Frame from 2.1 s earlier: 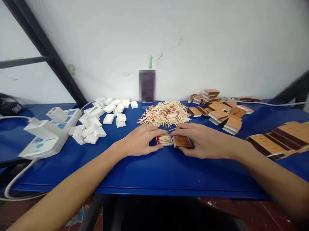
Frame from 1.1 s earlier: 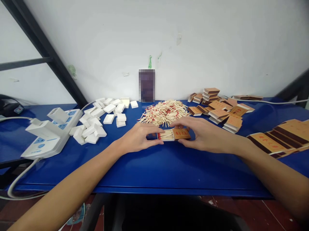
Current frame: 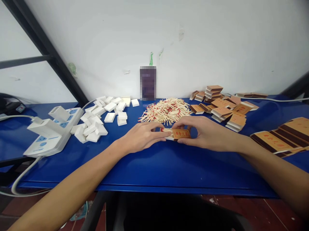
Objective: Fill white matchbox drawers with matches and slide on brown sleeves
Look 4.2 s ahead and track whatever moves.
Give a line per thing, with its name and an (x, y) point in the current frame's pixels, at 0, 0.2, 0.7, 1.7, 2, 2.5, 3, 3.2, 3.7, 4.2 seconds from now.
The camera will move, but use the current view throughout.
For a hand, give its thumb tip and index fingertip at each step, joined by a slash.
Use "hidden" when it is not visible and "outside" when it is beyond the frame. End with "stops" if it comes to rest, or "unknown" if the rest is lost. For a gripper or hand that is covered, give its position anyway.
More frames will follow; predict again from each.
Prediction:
brown matchbox sleeve: (182, 133) (180, 133) (177, 132) (174, 133) (172, 136) (176, 133) (274, 137) (274, 136) hidden hidden
left hand: (165, 139)/(170, 135) (166, 140)/(173, 132) (169, 134)/(167, 124) (166, 128)/(165, 128) (169, 131)/(166, 128) (167, 127)/(165, 132) (169, 135)/(159, 142) (168, 137)/(159, 143) (169, 141)/(161, 146) (169, 141)/(160, 146)
right hand: (178, 140)/(174, 133) (176, 139)/(172, 131) (175, 139)/(170, 131) (172, 139)/(167, 130) (171, 141)/(166, 133) (177, 139)/(172, 131) (263, 137)/(277, 132) (261, 136)/(275, 129) (266, 148)/(235, 136) unknown

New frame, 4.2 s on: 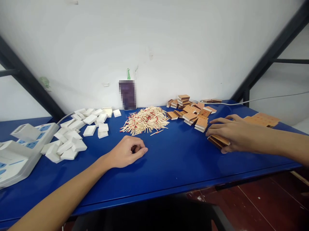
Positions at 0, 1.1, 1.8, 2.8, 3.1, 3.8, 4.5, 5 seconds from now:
brown matchbox sleeve: (201, 124) (201, 124) (201, 124) (176, 139) (163, 149) (173, 137) hidden hidden
white matchbox drawer: (103, 128) (103, 128) (103, 128) (103, 128) (104, 128) (123, 140) (146, 156) (146, 156)
small bunch of red-tipped matches: hidden hidden hidden hidden hidden hidden (156, 136) (149, 143)
left hand: (148, 149)/(141, 155) (148, 150)/(142, 155) (148, 150)/(143, 155) (108, 131)/(107, 123) (110, 131)/(111, 121) (106, 124)/(111, 122) (143, 146)/(145, 147) (135, 142)/(137, 142)

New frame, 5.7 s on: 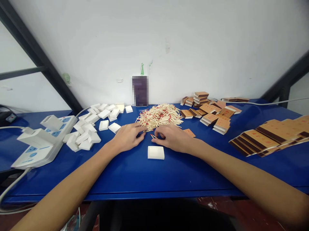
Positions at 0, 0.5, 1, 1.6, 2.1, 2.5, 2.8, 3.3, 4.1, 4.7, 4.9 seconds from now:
left hand: (144, 133)/(147, 131) (143, 134)/(147, 132) (150, 138)/(149, 139) (139, 137)/(138, 136) (147, 138)/(145, 140) (140, 132)/(139, 132) (128, 136)/(127, 135) (134, 133)/(134, 134) (149, 132)/(149, 134) (139, 134)/(138, 137) (140, 135)/(139, 138)
right hand: (153, 139)/(157, 140) (162, 135)/(162, 138) (157, 135)/(156, 138) (155, 137)/(155, 140) (155, 142)/(153, 143) (155, 141)/(155, 142) (155, 141)/(156, 143) (155, 141)/(156, 142) (154, 134)/(151, 135) (155, 141)/(154, 141) (155, 151)/(153, 147)

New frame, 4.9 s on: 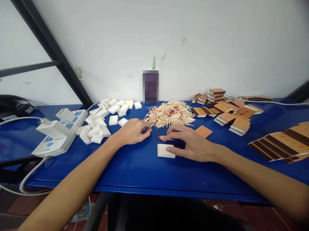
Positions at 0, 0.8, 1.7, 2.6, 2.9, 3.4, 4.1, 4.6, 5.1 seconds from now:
white matchbox drawer: (166, 151) (168, 158) stops
left hand: (149, 131)/(148, 133) (149, 133)/(148, 133) (153, 133)/(152, 135) (153, 133)/(153, 134) (152, 134)/(151, 135) (153, 133)/(149, 135) (152, 134)/(162, 136) (156, 133)/(159, 133) (161, 132)/(161, 132)
right hand: (166, 148)/(163, 143) (170, 135)/(169, 137) (166, 139)/(167, 141) (167, 141)/(165, 144) (166, 140)/(165, 139) (168, 137)/(168, 138) (171, 133)/(169, 134) (171, 135)/(171, 139) (169, 136)/(167, 139)

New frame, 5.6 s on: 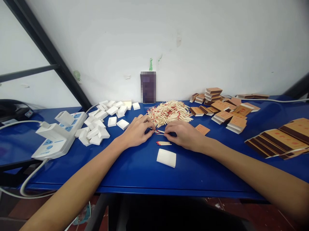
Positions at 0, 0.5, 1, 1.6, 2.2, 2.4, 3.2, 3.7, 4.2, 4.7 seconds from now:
small bunch of red-tipped matches: (164, 143) (164, 143) (164, 143) (164, 143) (164, 143) (164, 143) (164, 143) (163, 139) stops
left hand: (154, 130)/(154, 131) (154, 131)/(152, 133) (152, 131)/(149, 133) (152, 131)/(156, 132) (149, 140)/(153, 140) (149, 139)/(150, 141) (161, 136)/(163, 136) (163, 143)/(161, 135) (162, 139)/(160, 140) (161, 139)/(159, 138)
right hand: (165, 134)/(165, 138) (171, 134)/(167, 135) (168, 134)/(164, 135) (170, 133)/(168, 136) (172, 133)/(169, 135) (172, 133)/(170, 135) (166, 134)/(163, 134) (165, 143)/(164, 134) (166, 138)/(165, 139) (167, 139)/(164, 139)

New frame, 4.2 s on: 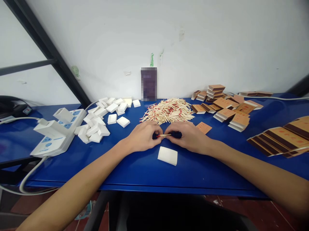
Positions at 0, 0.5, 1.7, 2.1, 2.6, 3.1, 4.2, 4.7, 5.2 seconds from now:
white matchbox drawer: (168, 155) (168, 155) (168, 155) (167, 150) (166, 144) (167, 144) (166, 149) (169, 153) (169, 153)
small bunch of red-tipped matches: (165, 135) (165, 134) (167, 156) (166, 150) (166, 143) (166, 143) (166, 149) (168, 153) (168, 153)
small bunch of red-tipped matches: hidden hidden hidden hidden hidden hidden hidden (174, 113) (165, 131)
left hand: (163, 137)/(161, 137) (162, 137)/(160, 135) (166, 164)/(164, 155) (167, 158)/(162, 149) (168, 153)/(157, 144) (169, 152)/(160, 144) (171, 161)/(171, 145) (174, 155)/(174, 143) (157, 131)/(161, 125)
right hand: (167, 136)/(166, 137) (168, 136)/(165, 137) (171, 158)/(172, 159) (170, 154)/(170, 155) (174, 146)/(176, 148) (170, 141)/(166, 141) (178, 119)/(174, 114) (176, 114)/(173, 114) (168, 133)/(163, 134)

